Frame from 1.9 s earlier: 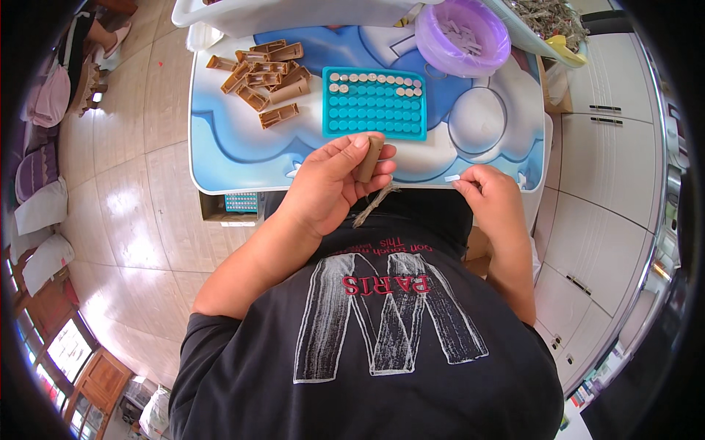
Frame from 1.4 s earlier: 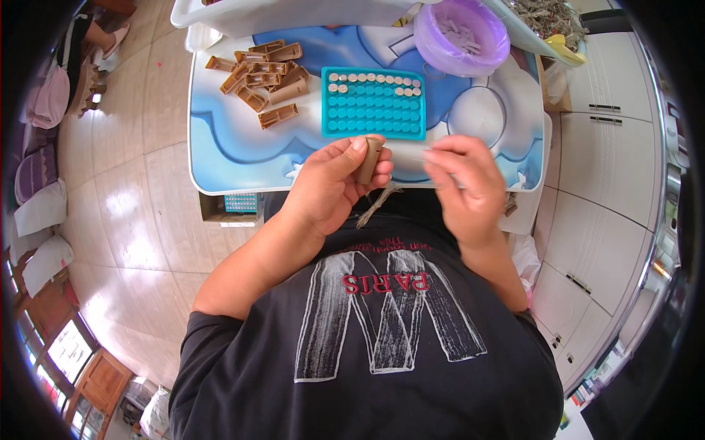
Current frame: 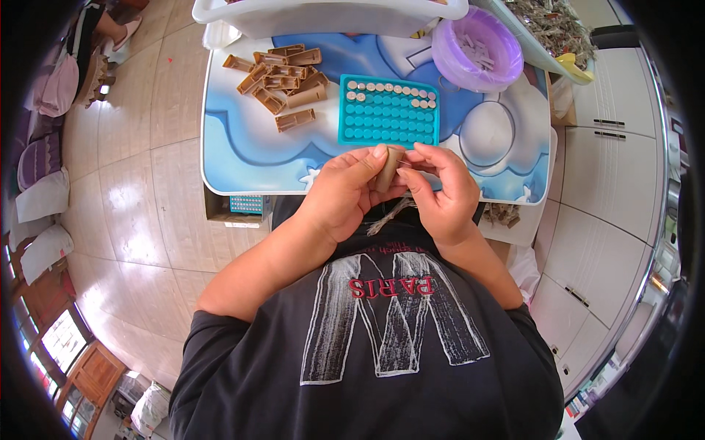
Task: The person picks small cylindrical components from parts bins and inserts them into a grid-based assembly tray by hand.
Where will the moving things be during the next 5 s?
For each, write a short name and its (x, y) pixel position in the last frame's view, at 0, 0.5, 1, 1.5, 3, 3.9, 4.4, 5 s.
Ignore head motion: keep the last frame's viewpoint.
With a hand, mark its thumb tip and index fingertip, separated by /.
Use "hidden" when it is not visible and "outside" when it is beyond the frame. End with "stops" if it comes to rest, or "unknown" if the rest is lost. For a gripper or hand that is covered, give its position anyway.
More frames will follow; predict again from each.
assembled brown cork-shaped light with wire: (388, 169) (385, 169) (386, 168) (398, 188) hidden hidden hidden hidden
left hand: (377, 144)/(404, 155) (382, 142)/(402, 153) (378, 144)/(402, 152) (396, 160)/(414, 171) (363, 170)/(364, 163) stops
right hand: (405, 166)/(415, 155) (410, 170)/(416, 164) (408, 170)/(416, 164) (419, 179)/(417, 163) outside unknown

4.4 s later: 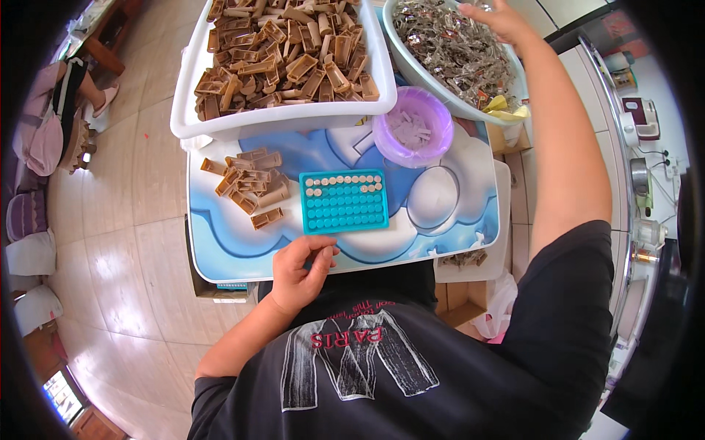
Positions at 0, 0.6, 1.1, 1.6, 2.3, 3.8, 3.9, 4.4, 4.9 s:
tangled bunch of silver LED wires: (476, 20) (510, 19) (563, 19) (623, 88) (464, 176) (457, 170) stops
left hand: (328, 250)/(331, 244) (327, 247)/(330, 241) (326, 245)/(330, 239) (323, 238)/(327, 233) (321, 240)/(325, 233) stops
right hand: (461, 11)/outside outside unknown

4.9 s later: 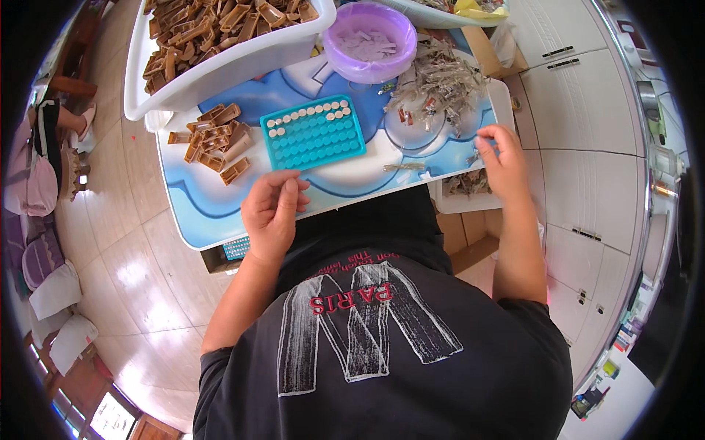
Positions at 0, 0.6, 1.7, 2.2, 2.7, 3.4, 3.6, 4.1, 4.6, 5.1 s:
coiled LED wire with small circuit board: (405, 167) (416, 155) (486, 142) (438, 206) (443, 199) (457, 211) (454, 225) (337, 254) (310, 254) (324, 242)
small red component: (404, 115) (404, 115) (441, 119) (426, 149) (427, 155) (388, 116) (378, 107) stops
left hand: (291, 182)/(296, 174) (291, 183)/(299, 175) (426, 118)/(432, 121) (415, 136)/(424, 138) (418, 146)/(422, 145) (426, 129)/(423, 113) (413, 163)/(416, 144) (322, 195)/(329, 198) (315, 205)/(320, 208) (270, 185)/(262, 172)
right hand: (484, 140)/(485, 133) (421, 151)/(430, 145) (493, 144)/(476, 137) (429, 185)/(431, 182) (440, 163)/(440, 169) (448, 162)/(442, 161) (431, 174)/(422, 178) (339, 208)/(345, 188) (331, 207)/(330, 198) (327, 190)/(326, 183)

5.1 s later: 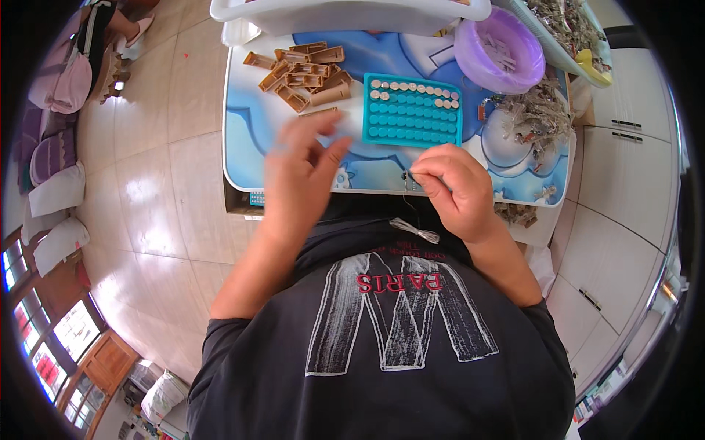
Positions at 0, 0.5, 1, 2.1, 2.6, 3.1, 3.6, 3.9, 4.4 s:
coiled LED wire with small circuit board: (414, 230) (385, 237) (393, 257) (391, 211) (393, 207) (388, 208) (390, 200) stops
brown plastic half shell: (319, 114) (360, 155) (373, 145) (385, 170) (385, 162) (382, 152) (382, 148) (384, 157) (389, 157)
left hand: (356, 146)/(350, 129) (340, 160)/(343, 145) (370, 144)/(374, 132) (380, 157)/(392, 149) (377, 148)/(387, 141) (371, 139)/(380, 133) (374, 139)/(383, 135) (372, 141)/(384, 139) (378, 139)/(392, 136)
right hand: (418, 174)/(421, 168) (390, 184)/(390, 180) (393, 184)/(389, 185) (401, 157)/(405, 151) (402, 166)/(415, 159) (390, 184)/(399, 178) (387, 183)/(386, 167) (416, 158)/(413, 136) (432, 120)/(439, 113)

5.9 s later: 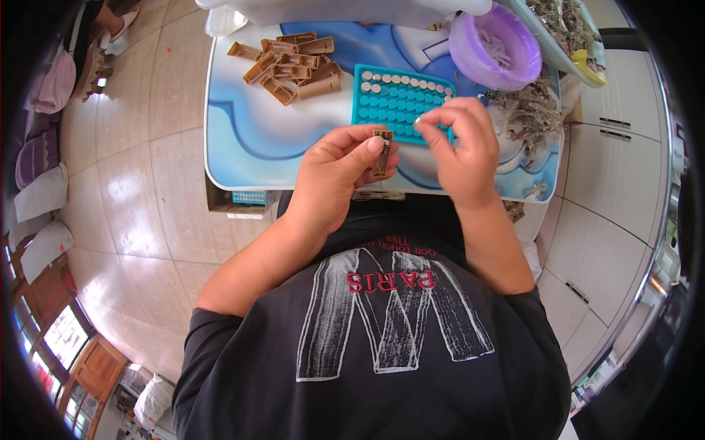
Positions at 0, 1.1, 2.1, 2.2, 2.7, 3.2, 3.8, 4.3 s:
coiled LED wire with small circuit board: (379, 196) (379, 197) (355, 205) (342, 204) (315, 204) (324, 203) (366, 221) (375, 224)
brown plastic half shell: (381, 153) (382, 153) (343, 160) (325, 158) (284, 159) (296, 156) (358, 167) (364, 168)
brown plastic half shell cover: (319, 88) (319, 88) (319, 88) (319, 88) (327, 106) (328, 111) (363, 171) (371, 172)
brown plastic half shell: hidden hidden (327, 70) (327, 70) (315, 109) stops
left hand: (374, 137)/(385, 130) (372, 135)/(385, 130) (336, 143)/(350, 138) (318, 141)/(333, 136) (268, 138)/(287, 126) (273, 135)/(296, 123) (348, 147)/(373, 135) (357, 147)/(377, 138)
right hand: (422, 125)/(433, 121) (452, 104)/(457, 98) (366, 152)/(361, 143) (356, 132)/(353, 118) (333, 126)/(322, 116) (339, 133)/(328, 89) (377, 192)/(367, 128) (382, 194)/(377, 139)

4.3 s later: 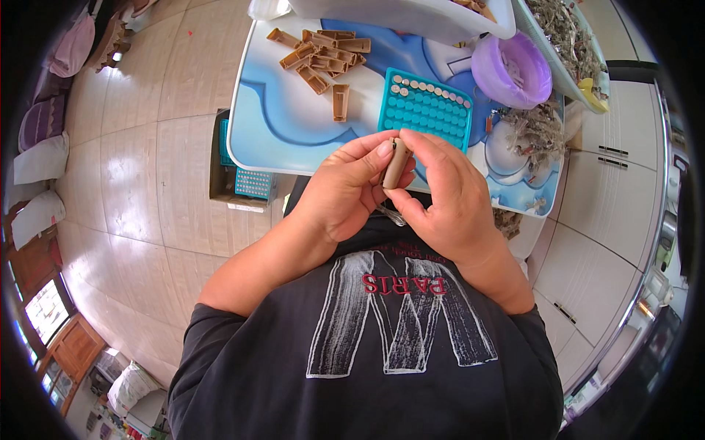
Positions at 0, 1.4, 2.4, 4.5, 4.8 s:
coiled LED wire with small circuit board: (392, 216) (397, 235) hidden (406, 230) (405, 234)
brown plastic half shell: (387, 162) (408, 187) hidden (418, 193) (416, 194)
brown plastic half shell cover: (397, 164) (413, 188) hidden (423, 192) (421, 192)
left hand: (384, 141)/(401, 137) (414, 169)/(426, 177) unknown
right hand: (402, 187)/(410, 132) (439, 211)/(463, 172) (479, 206)/(486, 197) (442, 193)/(450, 188) (438, 197)/(447, 191)

